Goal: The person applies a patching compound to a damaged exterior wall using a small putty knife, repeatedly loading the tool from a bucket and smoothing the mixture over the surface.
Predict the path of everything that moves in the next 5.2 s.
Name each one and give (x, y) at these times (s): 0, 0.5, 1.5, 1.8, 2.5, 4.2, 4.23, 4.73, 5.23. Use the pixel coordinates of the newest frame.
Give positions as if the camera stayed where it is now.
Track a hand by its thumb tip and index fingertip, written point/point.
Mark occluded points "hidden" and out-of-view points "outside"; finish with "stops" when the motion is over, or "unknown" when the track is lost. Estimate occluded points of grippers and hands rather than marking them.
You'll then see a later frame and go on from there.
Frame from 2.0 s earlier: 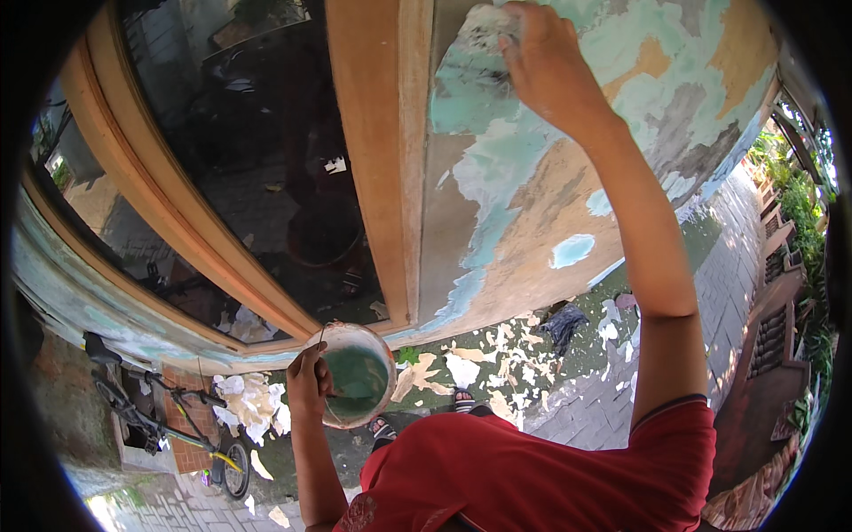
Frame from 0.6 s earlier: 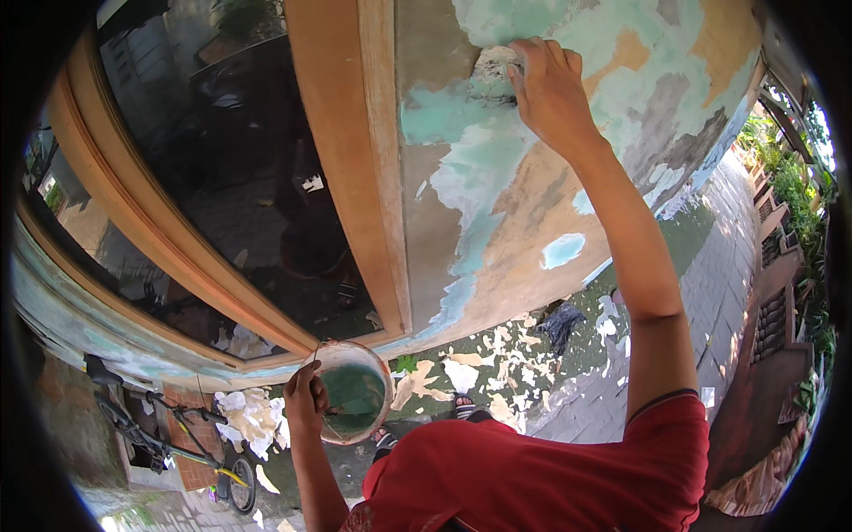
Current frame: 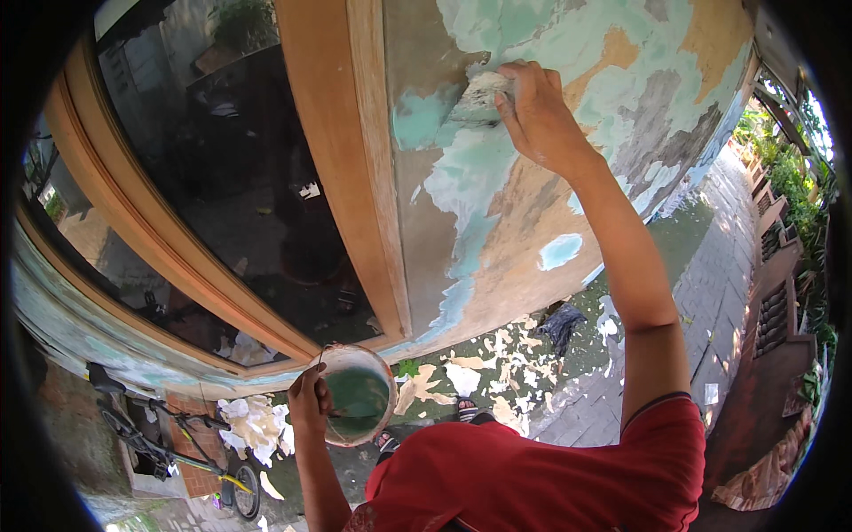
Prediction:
white bucket of green patching compound: (353, 395) (353, 397) (355, 388) (357, 385) (351, 383) (361, 368) (361, 369) (358, 377) (361, 382)
putty knife: (482, 98) (520, 74) (512, 79) (496, 78) hidden (516, 125) (512, 121) (479, 86) (500, 85)
left hand: (313, 370)/(323, 369) (314, 370)/(323, 369) (318, 365)/(329, 363) (318, 364)/(328, 361) (329, 346)/(344, 342) (326, 336)/(339, 333) (325, 338)/(338, 334) (320, 350)/(333, 345) (323, 354)/(335, 351)
right hand: (503, 96)/(506, 68) (541, 76)/(554, 45) (528, 86)/(538, 64) (515, 79)/(530, 59) (370, 360)/(367, 357) (535, 132)/(538, 108) (533, 122)/(536, 97) (503, 83)/(506, 58) (521, 84)/(526, 54)

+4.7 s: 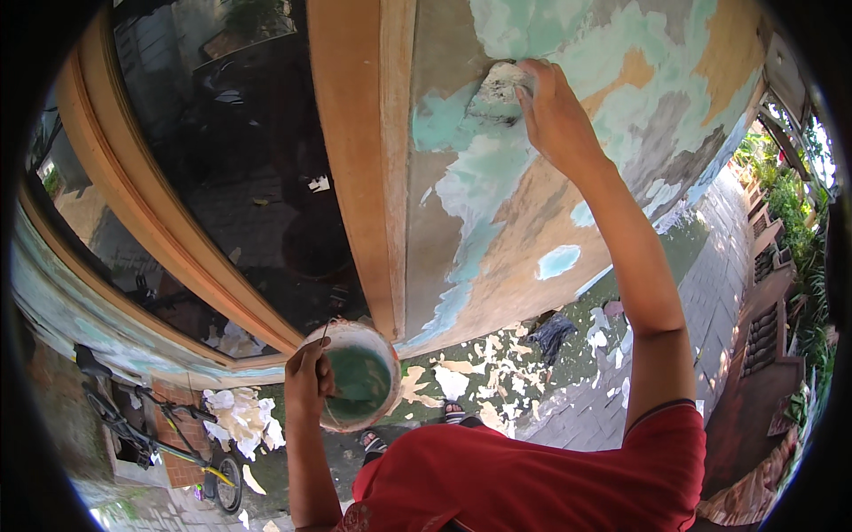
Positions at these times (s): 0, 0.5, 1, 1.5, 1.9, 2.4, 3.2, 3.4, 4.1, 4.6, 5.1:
putty knife: (498, 92) (519, 93) (494, 92) (531, 76) (497, 86) (510, 87) (514, 88) (532, 79) (519, 82) (507, 85) (552, 74)
left hand: (316, 346)/(328, 343) (318, 351)/(330, 348) (319, 354)/(329, 350) (323, 357)/(335, 353) (323, 358)/(333, 355) stops
right hand: (521, 91)/(527, 67) (540, 94)/(547, 65) (514, 91)/(519, 65) (548, 79)/(557, 53) (518, 87)/(528, 61) (530, 87)/(543, 61) (533, 87)/(550, 66) (558, 79)/(570, 63) (543, 83)/(557, 62) (529, 88)/(548, 68) (574, 81)/(593, 68)

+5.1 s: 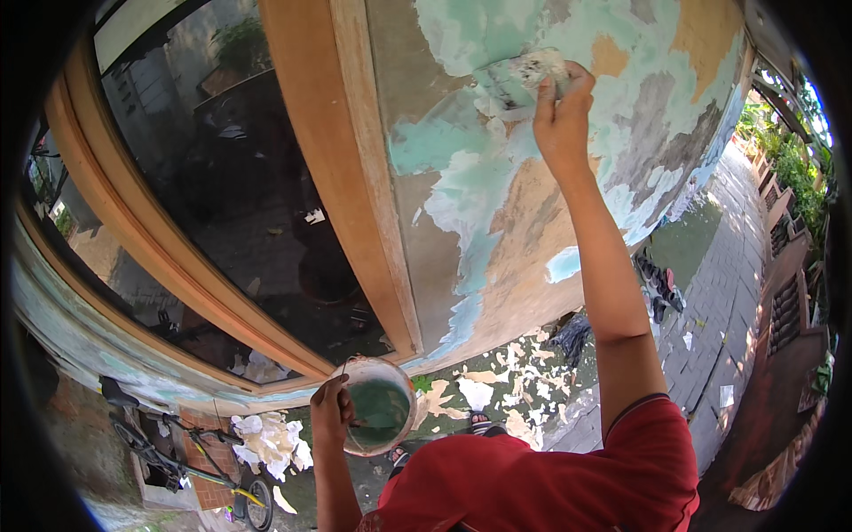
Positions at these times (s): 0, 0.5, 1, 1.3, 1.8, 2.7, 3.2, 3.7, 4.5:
white bucket of green patching compound: (374, 406) (370, 410) (369, 414) (368, 421) (398, 409) (401, 460) (374, 504) outside outside
putty knife: (522, 80) (517, 124) (537, 214) (509, 309) (535, 340) (583, 458) (603, 459) (599, 458) (593, 455)
left hand: (336, 382)/(347, 379) (330, 385)/(340, 383) (330, 394)/(337, 391) (330, 406)/(336, 402) (356, 393)/(357, 407) (369, 442)/(369, 445) (342, 491)/(348, 495) outside outside
right hand: (544, 83)/(562, 66) (540, 125)/(553, 108) (554, 220)/(561, 206) (522, 308)/(527, 301) (541, 343)/(547, 340) (585, 459)/(589, 455) (608, 452)/(609, 449) (584, 416)/(587, 408) (597, 466)/(596, 463)

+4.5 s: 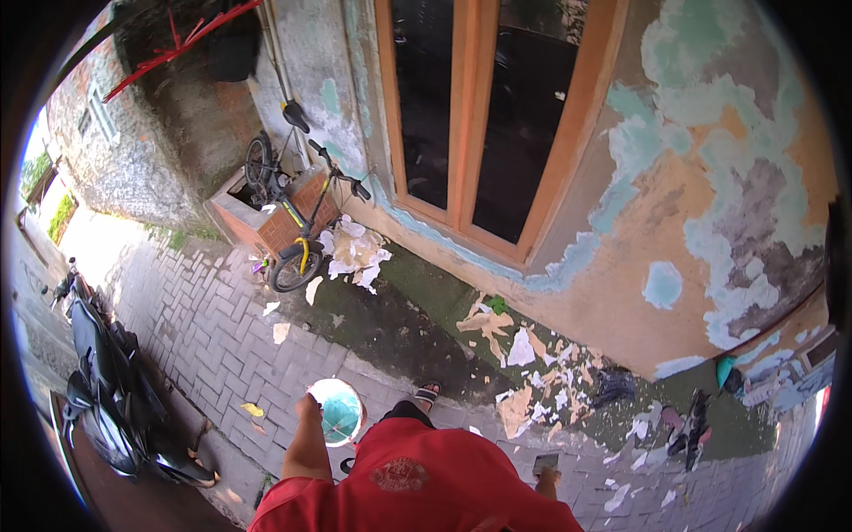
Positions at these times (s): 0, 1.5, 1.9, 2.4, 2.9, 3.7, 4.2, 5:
white bucket of green patching compound: (334, 412) (382, 379) (431, 349) (524, 324) (564, 338) (576, 345) (564, 349) (562, 351)
putty knife: (546, 465) (535, 498) (570, 455) (616, 377) (619, 343) (612, 341) (592, 347) (562, 355)
left hand: (308, 393)/(313, 395) (362, 351)/(363, 354) (423, 326)/(424, 328) (514, 311)/(516, 315) (557, 330)/(557, 333) (578, 338)/(577, 342) (568, 336)/(567, 339) (566, 339)/(565, 341)
right hand: (539, 477)/(540, 475) (533, 500)/(537, 503) (568, 461)/(567, 462) (621, 382)/(624, 383) (619, 346)/(621, 343) (614, 345)/(617, 344) (559, 357)/(559, 357) (565, 358)/(568, 360)

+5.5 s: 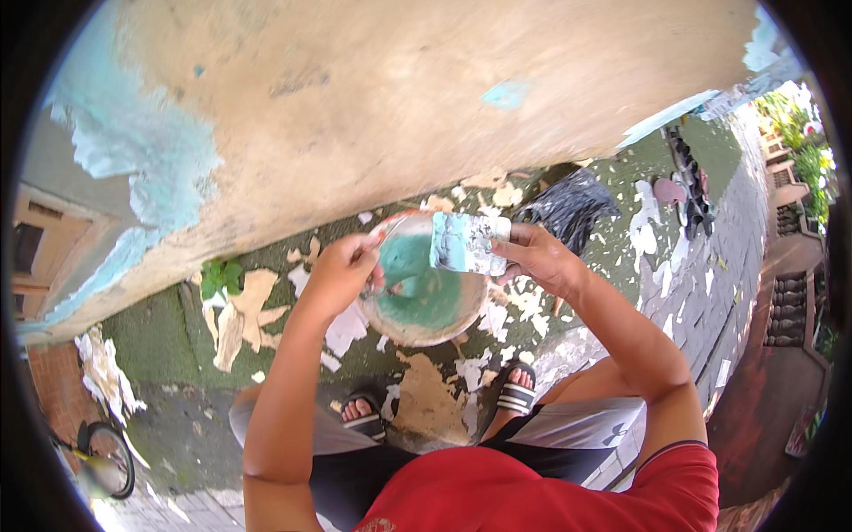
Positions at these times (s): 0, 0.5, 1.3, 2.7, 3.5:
putty knife: (471, 245) (527, 139) (539, 97) (518, 157) (499, 105)
right hand: (493, 241)/(482, 241) (549, 143)/(539, 149) (574, 98)/(570, 107) (534, 143)/(532, 149) (523, 112)/(521, 117)

